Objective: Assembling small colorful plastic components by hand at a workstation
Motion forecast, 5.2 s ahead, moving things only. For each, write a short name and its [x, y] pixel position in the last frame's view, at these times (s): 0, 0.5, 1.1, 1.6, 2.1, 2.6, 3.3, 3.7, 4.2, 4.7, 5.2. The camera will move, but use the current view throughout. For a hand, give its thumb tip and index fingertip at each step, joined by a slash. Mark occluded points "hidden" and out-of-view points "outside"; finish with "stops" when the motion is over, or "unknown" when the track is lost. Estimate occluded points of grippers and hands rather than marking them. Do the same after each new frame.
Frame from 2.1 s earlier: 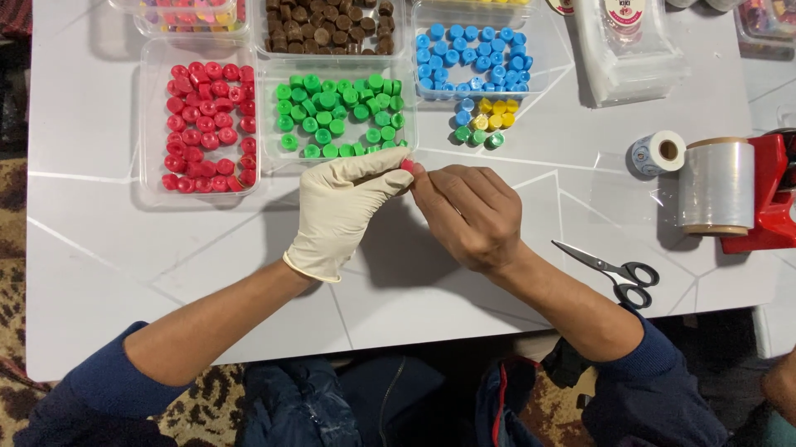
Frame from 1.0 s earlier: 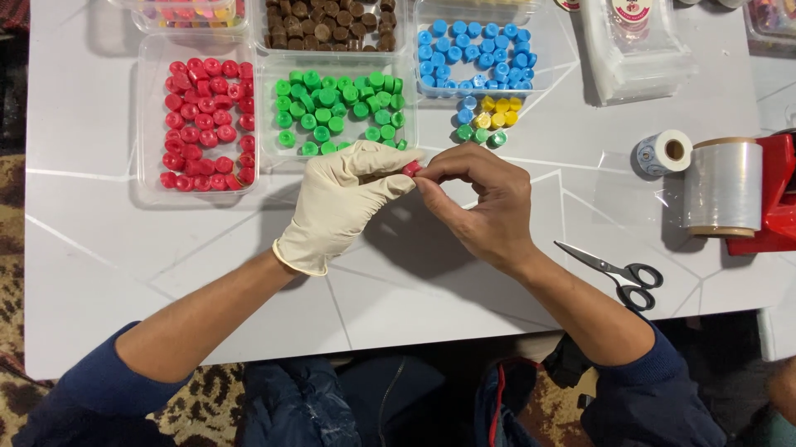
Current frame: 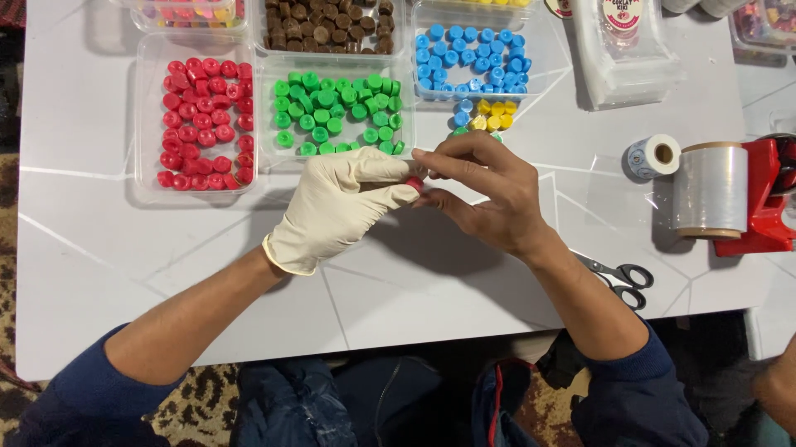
small red cylindrical piece: [414, 183] [414, 181] [416, 181] [412, 179] [420, 188] [408, 169] stops
left hand: [415, 192]/[410, 166] [423, 190]/[422, 159] [426, 189]/[422, 158] [412, 175]/[421, 156] [418, 184]/[427, 163] [416, 175]/[397, 112] [412, 166]/[403, 116] [406, 165]/[404, 122] [409, 168]/[395, 119] [411, 176]/[400, 128] [411, 174]/[401, 137]
right hand: [420, 190]/[418, 152] [427, 187]/[412, 176] [424, 181]/[419, 185] [424, 177]/[418, 192] [423, 175]/[419, 189] [417, 174]/[415, 172] [416, 176]/[415, 169] [412, 181]/[421, 170] [410, 180]/[419, 168] [414, 173]/[420, 167] [420, 171]/[418, 166]

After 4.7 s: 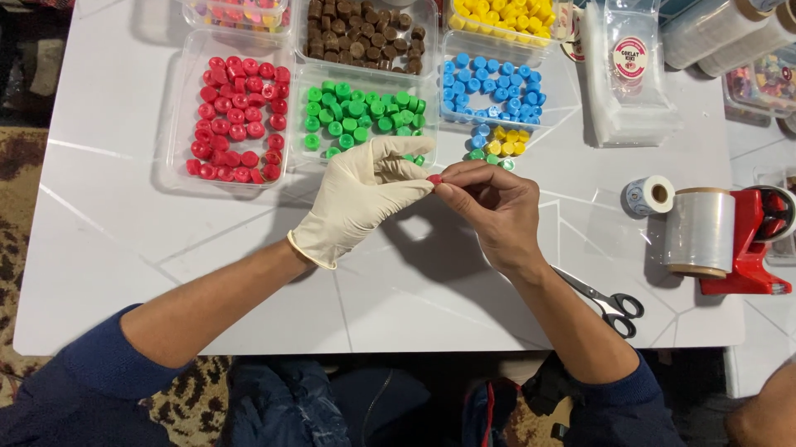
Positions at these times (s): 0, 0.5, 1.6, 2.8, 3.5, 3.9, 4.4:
left hand: [433, 188]/[427, 143] [433, 186]/[426, 151] [439, 192]/[435, 171] [437, 200]/[430, 179] stops
right hand: [436, 186]/[442, 181] [442, 185]/[440, 180] [445, 189]/[438, 194] stops

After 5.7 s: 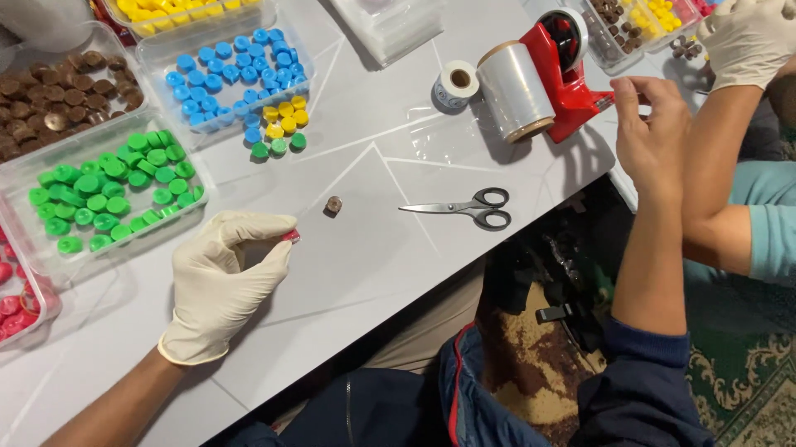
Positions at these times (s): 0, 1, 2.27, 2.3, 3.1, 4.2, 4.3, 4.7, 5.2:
small red cylindrical piece: [291, 236] [290, 231] [284, 227] [284, 228] [263, 217] [267, 219] stops
left hand: [283, 249]/[286, 226] [283, 245]/[284, 222] [282, 238]/[276, 217] [283, 237]/[277, 217] [266, 222]/[252, 205] [264, 233]/[252, 211] [267, 236]/[256, 211] [269, 228]/[256, 209] [277, 222]/[267, 210]
right hand: [622, 81]/[613, 84] [618, 91]/[615, 79] [610, 135]/[610, 125] [606, 138]/[607, 128] [276, 227]/[278, 195] [275, 218]/[288, 209] [271, 219]/[285, 208] [270, 218]/[275, 207] [280, 214]/[270, 214]

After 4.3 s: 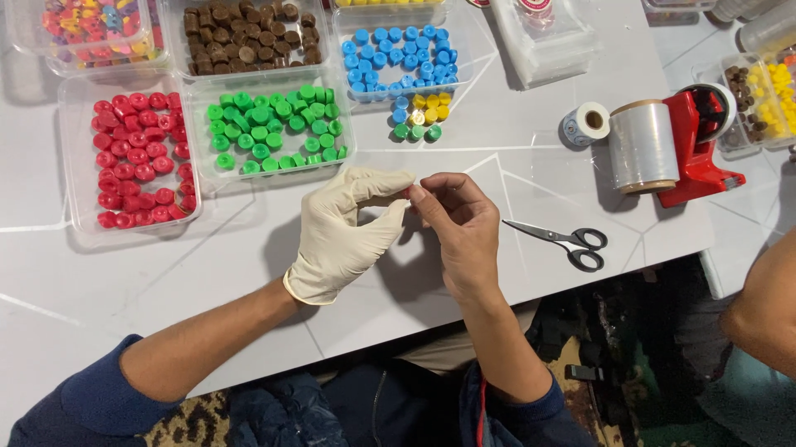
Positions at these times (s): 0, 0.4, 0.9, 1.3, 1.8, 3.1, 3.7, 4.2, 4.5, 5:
small red cylindrical piece: [409, 190] [409, 190] [410, 186] [415, 193] hidden hidden [423, 216] [470, 169] [461, 127] [449, 124]
left hand: [408, 204]/[409, 178] [410, 197]/[402, 177] [414, 194]/[404, 181] [418, 198]/[410, 185] [423, 220]/[416, 173] [425, 234]/[423, 184] [433, 218]/[432, 181] [418, 212]/[431, 193] [426, 239]/[440, 220] [411, 198]/[422, 206]
right hand: [410, 190]/[420, 184] [409, 188]/[412, 181] [422, 188]/[411, 185] [416, 207]/[415, 189] [418, 224]/[420, 204] [407, 237]/[410, 211] [411, 230]/[423, 206] [462, 171]/[463, 159] [457, 130]/[452, 116] [464, 156]/[460, 140]

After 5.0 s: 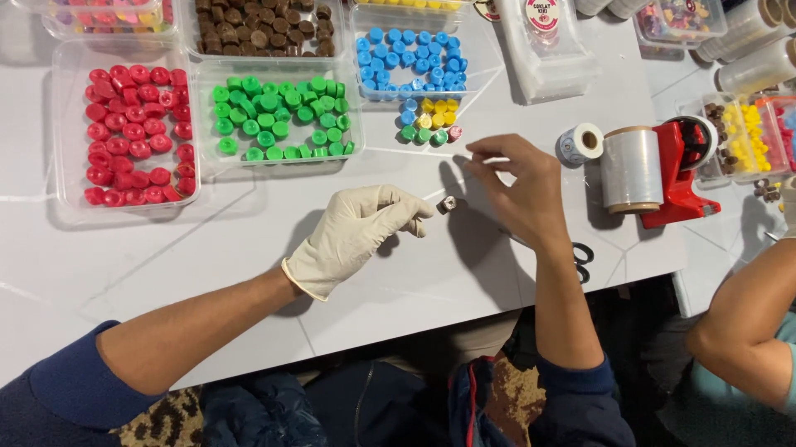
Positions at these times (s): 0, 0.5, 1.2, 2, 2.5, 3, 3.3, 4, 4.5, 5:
black-handled scissors: [580, 260] [580, 260] [607, 269] [631, 277] [623, 263] [592, 226] [589, 230] [594, 231] [594, 231] [587, 233]
small roll of printed stickers: [580, 144] [580, 144] [580, 144] [580, 144] [580, 144] [580, 144] [580, 144] [579, 137] [600, 117] [600, 117]
left hand: [420, 202]/[430, 211] [419, 202]/[417, 237] [433, 233]/[452, 226] [551, 268]/[559, 192] [550, 271]/[555, 195] [548, 272]/[558, 201] [546, 272]/[558, 201] [553, 267]/[561, 195] [554, 267]/[562, 195] [546, 268]/[559, 203]
right hand: [470, 165]/[469, 150] [438, 205]/[434, 188] [528, 228]/[525, 225] [639, 312]/[640, 281] [621, 287]/[625, 260] [589, 249]/[591, 225] [603, 262]/[596, 237] [590, 120]/[598, 112] [620, 152]/[613, 152] [595, 266]/[598, 241]

